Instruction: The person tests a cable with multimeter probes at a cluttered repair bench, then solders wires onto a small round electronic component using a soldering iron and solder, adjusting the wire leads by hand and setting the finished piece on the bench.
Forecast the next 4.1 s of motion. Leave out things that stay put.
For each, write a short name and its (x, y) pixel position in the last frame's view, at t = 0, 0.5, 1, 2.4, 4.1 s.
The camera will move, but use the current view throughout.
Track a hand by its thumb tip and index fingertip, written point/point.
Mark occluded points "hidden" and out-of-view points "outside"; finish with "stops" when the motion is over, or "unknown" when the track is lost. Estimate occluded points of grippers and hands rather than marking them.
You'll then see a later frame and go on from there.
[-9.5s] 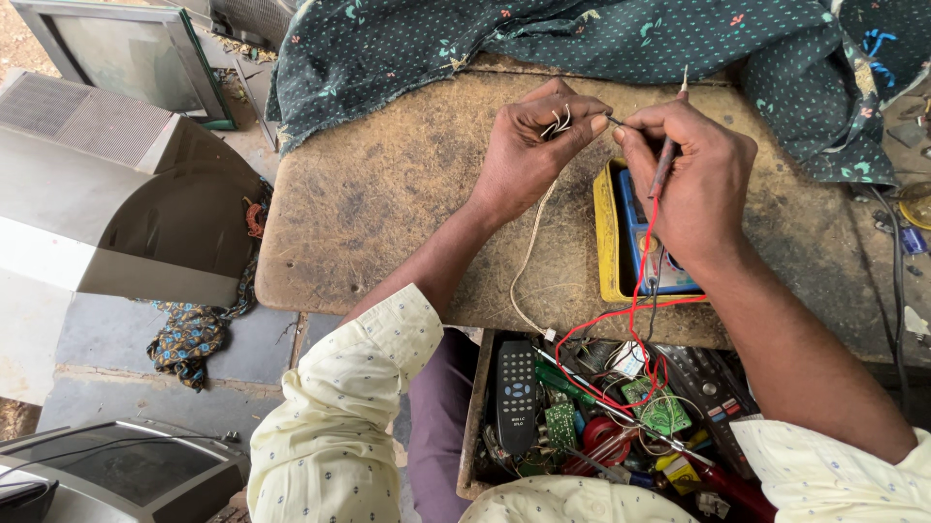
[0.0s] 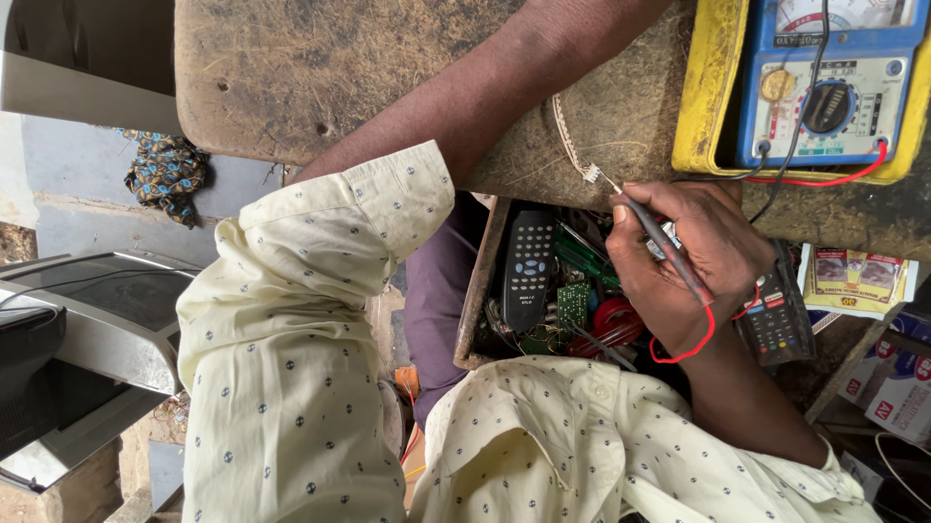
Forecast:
white multi-wire cable with connector: hidden hidden (539, 112) (568, 14) (520, 62)
red multimeter probe: (666, 247) (659, 241) (739, 314) outside outside
right hand: (624, 206)/(638, 191) (618, 206)/(630, 190) (732, 216)/(743, 171) outside outside

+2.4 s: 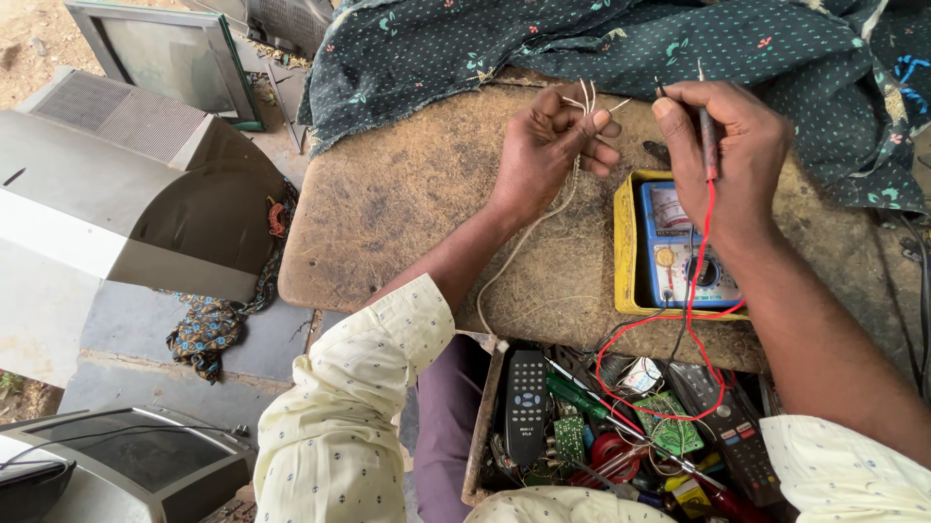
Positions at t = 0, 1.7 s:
white multi-wire cable with connector: (544, 218) (513, 247)
red multimeter probe: (708, 141) (669, 158)
black multimeter test lead: (662, 92) (634, 120)
left hand: (596, 115)/(597, 93) (608, 128)/(614, 113)
right hand: (667, 108)/(668, 104) (633, 127)/(638, 118)

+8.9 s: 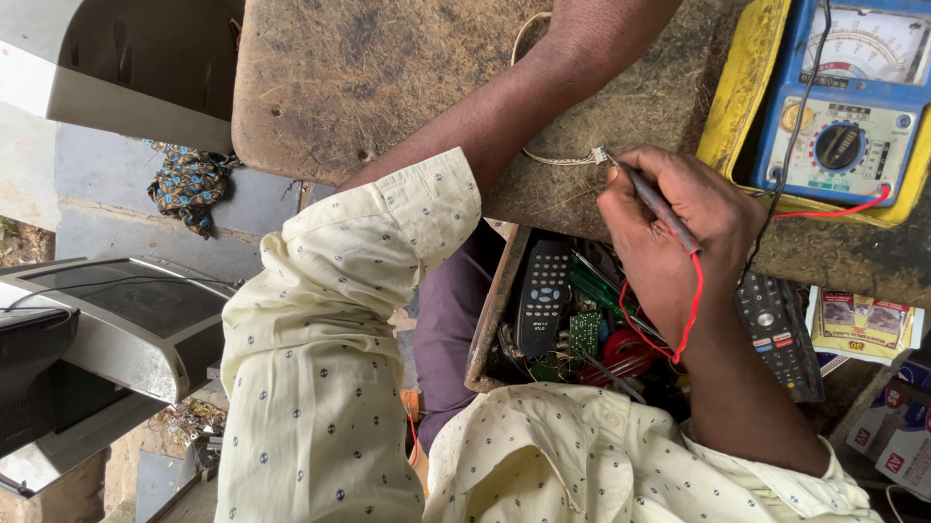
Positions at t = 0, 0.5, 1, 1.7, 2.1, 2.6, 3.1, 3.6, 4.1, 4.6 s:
white multi-wire cable with connector: hidden hidden (512, 35) (510, 30) (496, 133) (472, 132) (456, 116) (480, 114) outside outside
red multimeter probe: (662, 209) (655, 202) (625, 209) (762, 378) (617, 361) stops
black multimeter test lead: hidden hidden (791, 16) outside outside outside stops
right hand: (619, 176)/(628, 167) (616, 177)/(626, 165) (604, 185)/(619, 166) (759, 334)/(763, 304) (781, 175)/(865, 137) (895, 189)/(902, 194) outside (906, 348)/outside (911, 409)/outside outside

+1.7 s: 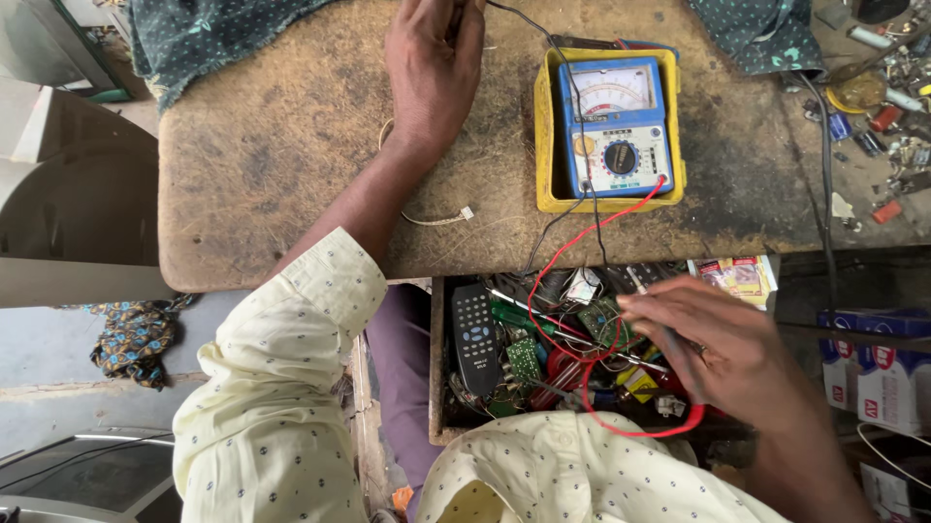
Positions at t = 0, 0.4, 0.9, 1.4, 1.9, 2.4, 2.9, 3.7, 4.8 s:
white multi-wire cable with connector: (384, 134) (395, 212) (376, 217) (362, 208) (384, 201) outside outside (462, 158) (449, 157)
red multimeter probe: (675, 353) (560, 378) stops
black multimeter test lead: (535, 25) (522, 24) (732, 150) stops
blue analog multimeter in yellow case: (611, 128) (611, 128) (611, 128) (611, 128) (611, 128) (611, 128) (611, 128) (611, 128) (867, 68)
left hand: outside/(471, 14) outside/(462, 15) (423, 1)/(416, 25) (433, 8)/outside (452, 17)/outside outside outside (557, 11)/outside outside
right hand: (646, 314)/(637, 287) (603, 187)/(641, 147) (672, 177)/(678, 178) (790, 290)/(818, 287) (762, 292)/(793, 283) (805, 345)/(835, 336) (843, 234)/(899, 208) (815, 120)/(878, 88) (800, 137)/outside

